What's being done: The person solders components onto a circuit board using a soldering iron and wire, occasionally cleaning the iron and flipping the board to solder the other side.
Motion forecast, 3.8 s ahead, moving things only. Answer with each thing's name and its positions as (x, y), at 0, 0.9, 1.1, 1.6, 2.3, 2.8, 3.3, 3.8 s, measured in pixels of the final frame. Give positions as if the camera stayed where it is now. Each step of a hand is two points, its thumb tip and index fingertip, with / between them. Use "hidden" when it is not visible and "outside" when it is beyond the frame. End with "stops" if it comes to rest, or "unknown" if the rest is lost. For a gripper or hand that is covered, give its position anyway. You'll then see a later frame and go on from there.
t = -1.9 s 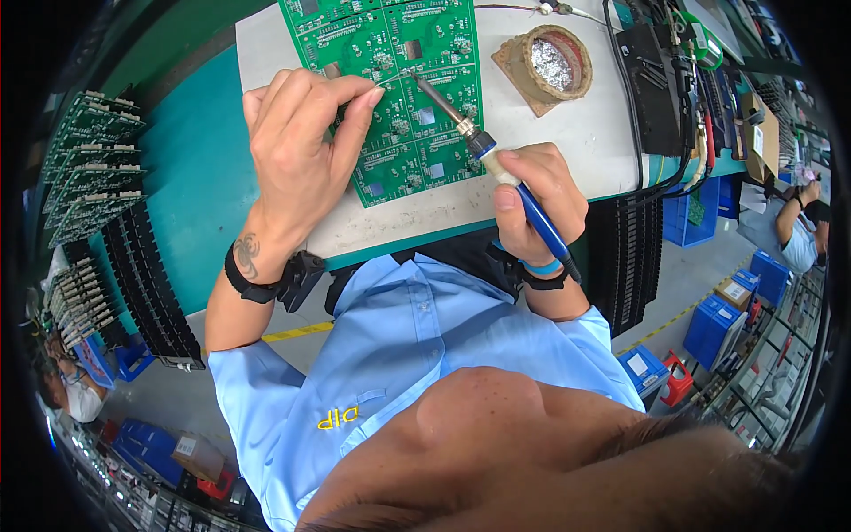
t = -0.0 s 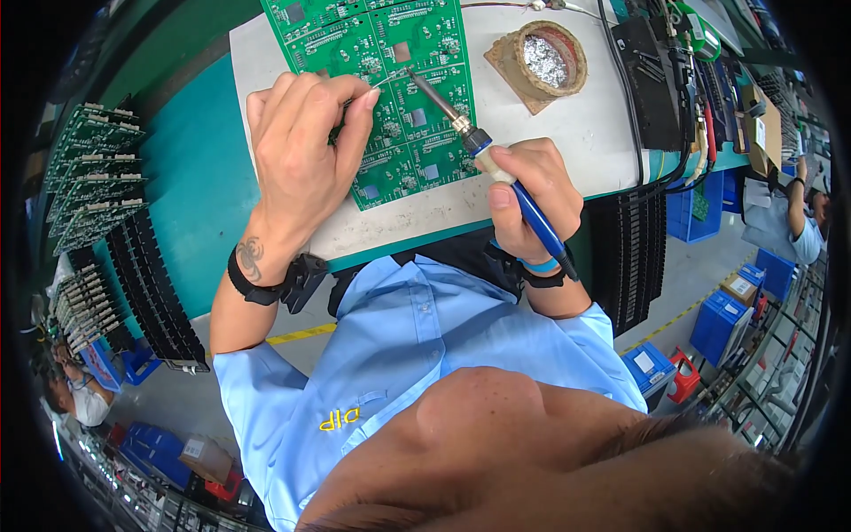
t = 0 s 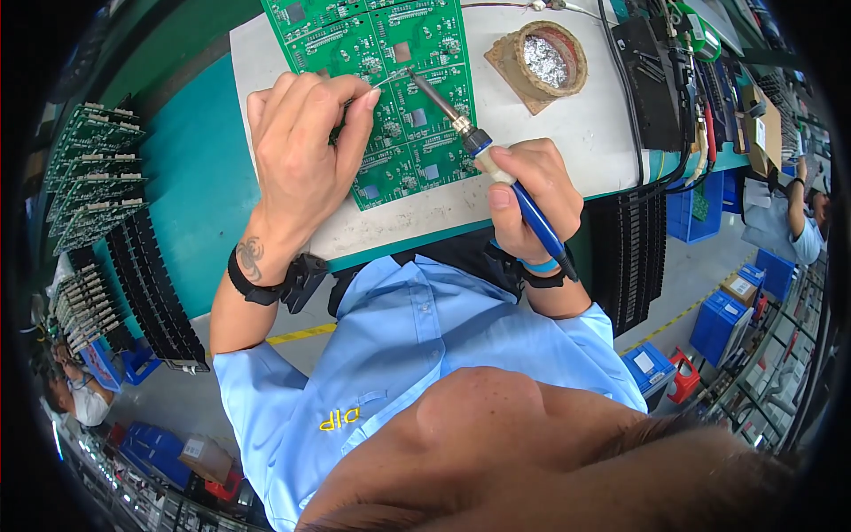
blue-handled soldering iron: (491, 157) (539, 170) (579, 145) (564, 154) (504, 153) (503, 155) (502, 157) (512, 156)
thin silver solder wire: (387, 81) (351, 77) (335, 50) (365, 33) (389, 81) (393, 80) (396, 82) hidden
left hand: (370, 97)/(364, 97) (345, 92)/(327, 89) (316, 78)/(310, 75) (350, 46)/(333, 41) (366, 102)/(363, 98) (370, 101)/(367, 96) (375, 101)/(373, 97) unknown
right hand: (491, 183)/(495, 148) (539, 196)/(549, 163) (568, 167)/(581, 143) (560, 179)/(568, 145) (505, 177)/(511, 143) unknown

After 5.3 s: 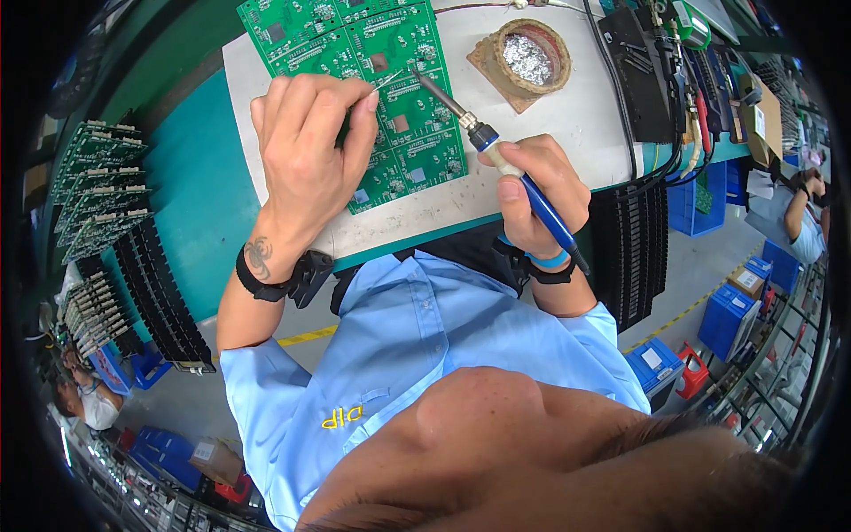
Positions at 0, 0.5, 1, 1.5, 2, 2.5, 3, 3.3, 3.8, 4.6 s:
blue-handled soldering iron: hidden (492, 148) (493, 153) (551, 148) (525, 154) (499, 148) (497, 148) (498, 151) (536, 153) (575, 151)
thin silver solder wire: (388, 82) (395, 78) (399, 82) (388, 84) (397, 80) (398, 78) (402, 78) (403, 79) (400, 85) (313, 125)
left hand: (366, 96)/(366, 94) (376, 96)/(377, 90) (382, 97)/(384, 92) (371, 101)/(370, 99) (376, 96)/(379, 91) (378, 95)/(380, 89) (381, 95)/(384, 87) (383, 97)/(384, 88) (376, 100)/(379, 93) (311, 131)/(305, 125)

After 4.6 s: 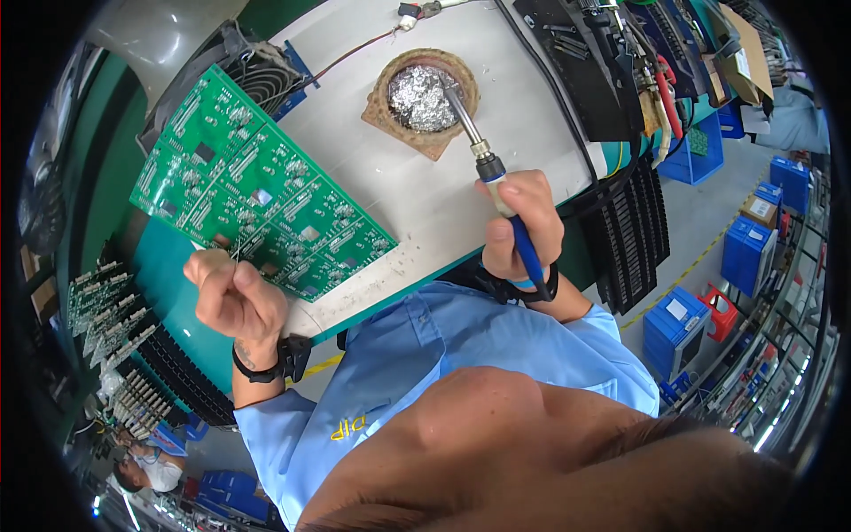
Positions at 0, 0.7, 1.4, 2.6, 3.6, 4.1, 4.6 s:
blue-handled soldering iron: (500, 190) (495, 168) (430, 218) (408, 209) (494, 177) (419, 206) (403, 213)
thin silver solder wire: (242, 249) (290, 216) (287, 184) hidden (246, 197) (271, 158) (288, 173)
left hand: (244, 252)/(234, 255) (289, 231)/(267, 245) (276, 203)/(270, 204) unknown
right hand: (490, 218)/(500, 179) (487, 195)/(496, 155) (443, 242)/(435, 193) (420, 235)/(419, 201) (481, 199)/(481, 168) (437, 231)/(427, 199) (414, 236)/(404, 210)

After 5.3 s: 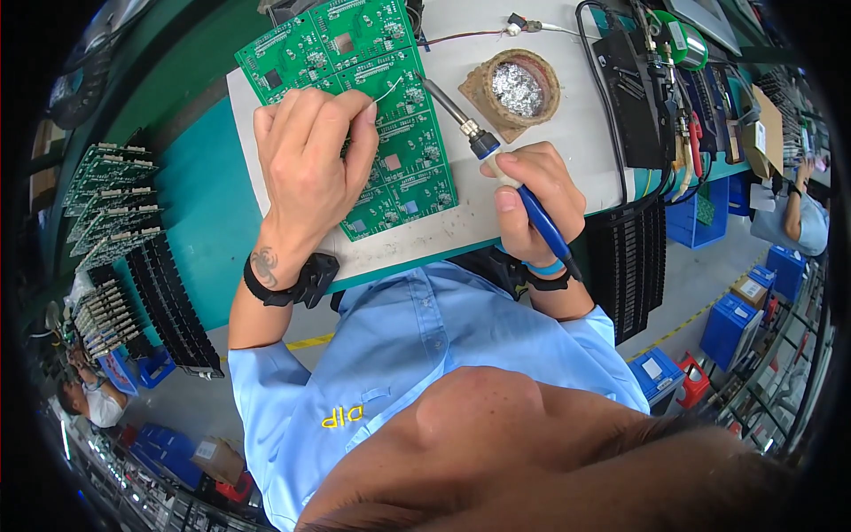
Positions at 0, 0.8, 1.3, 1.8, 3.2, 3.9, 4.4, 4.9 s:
blue-handled soldering iron: (496, 161) (497, 157) (484, 154) (516, 165) (493, 161) (496, 156) (492, 154) (557, 173)
thin silver solder wire: (387, 93) (388, 87) (390, 84) (384, 88) (399, 89) (395, 82) (400, 79) (383, 80)
left hand: (367, 111)/(367, 107) (372, 103)/(371, 100) (373, 102)/(374, 97) (366, 103)/(358, 105) (380, 104)/(379, 101) (373, 100)/(375, 97) (380, 98)/(379, 91) (366, 99)/(366, 96)
right hand: (498, 188)/(501, 157) (500, 182)/(504, 149) (484, 181)/(488, 146) (515, 189)/(521, 159) (494, 185)/(497, 153) (495, 180)/(500, 148) (490, 179)/(497, 145) (547, 192)/(554, 165)

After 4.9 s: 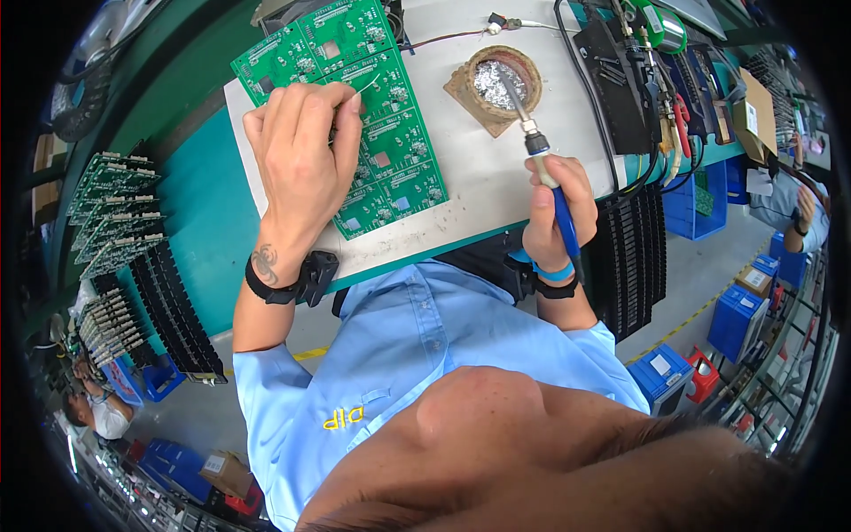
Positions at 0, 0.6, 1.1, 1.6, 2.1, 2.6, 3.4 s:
blue-handled soldering iron: (543, 162) (477, 147) (474, 148) (536, 166) (541, 158) (548, 155) (544, 182)
thin silver solder wire: (370, 84) (385, 82) (384, 82) (367, 96) (354, 111) (333, 123) (311, 189)
left hand: (355, 102)/(354, 99) (370, 97)/(367, 94) (369, 97)/(367, 93) (354, 112)/(347, 107) (344, 129)/(333, 122) (322, 137)/(312, 135) (292, 206)/(289, 207)
right hand: (534, 182)/(539, 155) (477, 171)/(479, 135) (475, 171)/(477, 135) (529, 186)/(533, 156) (542, 173)/(543, 146) (544, 171)/(552, 143) (549, 218)/(551, 166)

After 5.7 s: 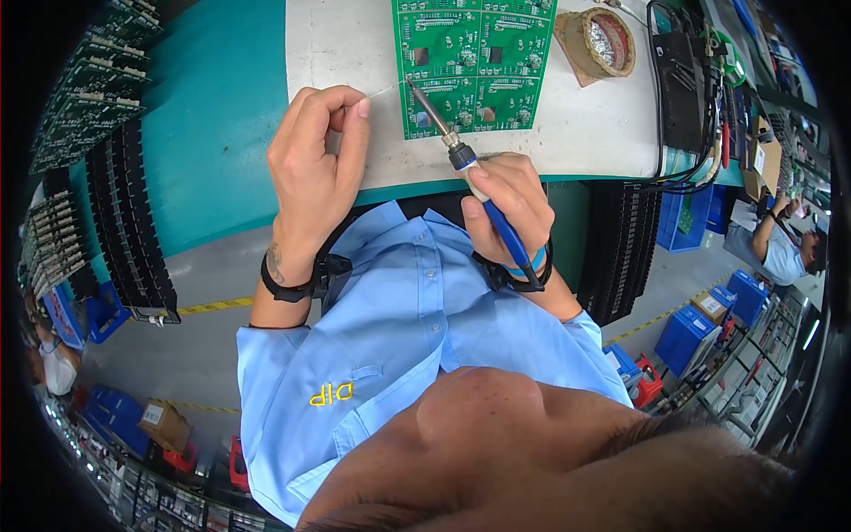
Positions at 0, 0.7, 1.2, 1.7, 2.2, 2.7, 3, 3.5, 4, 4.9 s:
blue-handled soldering iron: (473, 177) (486, 172) (490, 175) (495, 178) (600, 144) (495, 166) (491, 165) hidden hidden (630, 129)
thin silver solder wire: hidden (392, 84) (395, 84) (392, 87) (392, 79) (402, 84) (403, 82) (407, 81) (408, 81) (400, 67)

